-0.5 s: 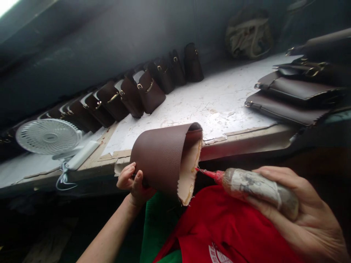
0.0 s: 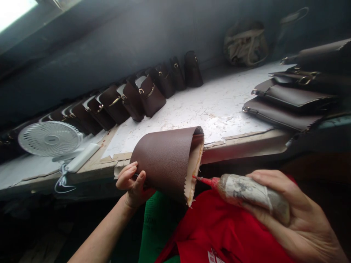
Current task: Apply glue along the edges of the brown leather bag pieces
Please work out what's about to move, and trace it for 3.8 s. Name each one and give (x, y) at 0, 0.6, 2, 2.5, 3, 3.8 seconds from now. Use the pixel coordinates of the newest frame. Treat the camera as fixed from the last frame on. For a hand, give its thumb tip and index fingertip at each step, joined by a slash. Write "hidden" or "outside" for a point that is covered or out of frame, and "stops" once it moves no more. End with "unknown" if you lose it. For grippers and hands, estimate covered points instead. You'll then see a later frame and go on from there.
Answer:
glue bottle with red nozzle: (251, 194) (251, 201) (265, 187) (261, 187) (257, 191) (255, 171)
left hand: (158, 177)/(145, 175) (158, 176)/(149, 173) (161, 173)/(145, 167) (161, 174)/(140, 166) (161, 174)/(139, 164) (159, 172)/(138, 163)
right hand: (246, 198)/(249, 182) (243, 198)/(246, 184) (261, 192)/(267, 175) (256, 195)/(262, 178) (254, 196)/(259, 178) (249, 175)/(257, 161)

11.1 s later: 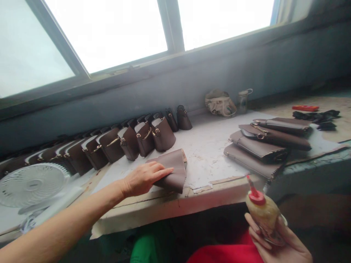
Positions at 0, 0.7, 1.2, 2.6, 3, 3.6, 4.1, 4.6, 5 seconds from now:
glue bottle with red nozzle: (264, 213) (254, 210) (300, 188) (234, 201) (232, 198) (229, 179) (225, 178) (222, 176) (221, 178)
brown leather bag piece: (168, 171) (162, 174) (163, 176) (167, 195) (167, 195) (166, 196) (167, 191) stops
left hand: (152, 175)/(171, 170) (143, 186)/(157, 152) (152, 183)/(158, 153) (148, 190)/(168, 169) (148, 191)/(167, 170) (145, 192)/(165, 169) (146, 192)/(165, 163) stops
right hand: (273, 218)/(265, 209) (264, 219)/(261, 206) (314, 197)/(312, 189) (232, 208)/(232, 190) (232, 203)/(229, 186) (229, 183)/(229, 172) (228, 183)/(226, 172) (228, 181)/(223, 173) (228, 184)/(222, 174)

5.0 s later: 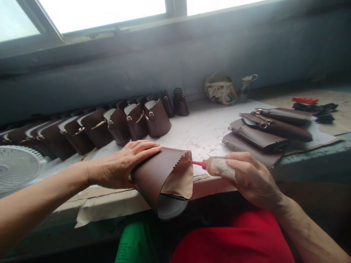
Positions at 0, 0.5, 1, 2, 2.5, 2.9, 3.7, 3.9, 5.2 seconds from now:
glue bottle with red nozzle: (222, 167) (224, 163) (224, 164) (227, 167) (227, 167) (228, 172) (234, 180) (236, 187) (237, 207)
brown leather bag piece: (162, 179) (162, 179) (162, 180) (163, 185) (163, 188) (164, 190) stops
left hand: (138, 179)/(160, 148) (138, 179)/(161, 149) (138, 179)/(162, 149) (140, 181)/(164, 155) (142, 182)/(164, 160) (142, 184)/(164, 163) (138, 185)/(162, 164) (137, 185)/(162, 166) (142, 199)/(159, 171)
right hand: (228, 173)/(224, 163) (229, 172)/(229, 161) (228, 173)/(228, 162) (226, 172)/(229, 159) (225, 172)/(227, 160) (224, 174)/(225, 161) (231, 183)/(232, 169) (231, 188)/(231, 173) (235, 209)/(233, 190)

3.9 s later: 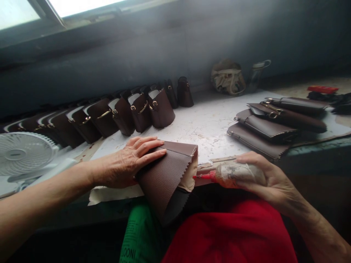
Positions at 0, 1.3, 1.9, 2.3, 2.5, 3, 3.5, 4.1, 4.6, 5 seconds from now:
glue bottle with red nozzle: (239, 175) (239, 193) (240, 190) (239, 175) (240, 182) (240, 182) (240, 176) (240, 195) (240, 204) (238, 199)
left hand: (141, 170)/(166, 152) (146, 184)/(163, 157) (147, 185)/(163, 159) (149, 185)/(163, 160) (149, 186)/(163, 160) (148, 187)/(162, 161) (147, 187)/(162, 161) (144, 185)/(161, 164) (141, 186)/(157, 167) (141, 186)/(149, 170)
right hand: (234, 175)/(235, 161) (236, 195)/(236, 177) (239, 195)/(239, 178) (237, 179)/(242, 165) (236, 184)/(238, 169) (238, 184)/(239, 168) (239, 180)/(244, 167) (238, 199)/(239, 181) (237, 206)/(238, 188) (237, 206)/(240, 188)

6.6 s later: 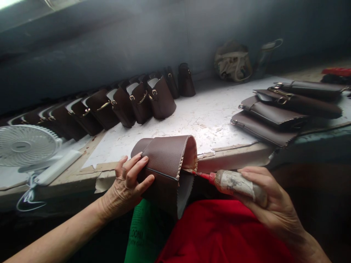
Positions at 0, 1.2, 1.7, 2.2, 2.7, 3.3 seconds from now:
glue bottle with red nozzle: (239, 186) (237, 199) (236, 193) (238, 201) (234, 211) (237, 209)
left hand: (138, 181)/(154, 176) (139, 181)/(154, 175) (139, 182)/(157, 176) (141, 183)/(155, 176) (146, 184)/(157, 180) (157, 184)/(159, 167)
right hand: (239, 193)/(242, 178) (234, 204)/(235, 186) (236, 201)/(239, 186) (235, 207)/(236, 192) (234, 217)/(236, 201) (233, 212)/(237, 196)

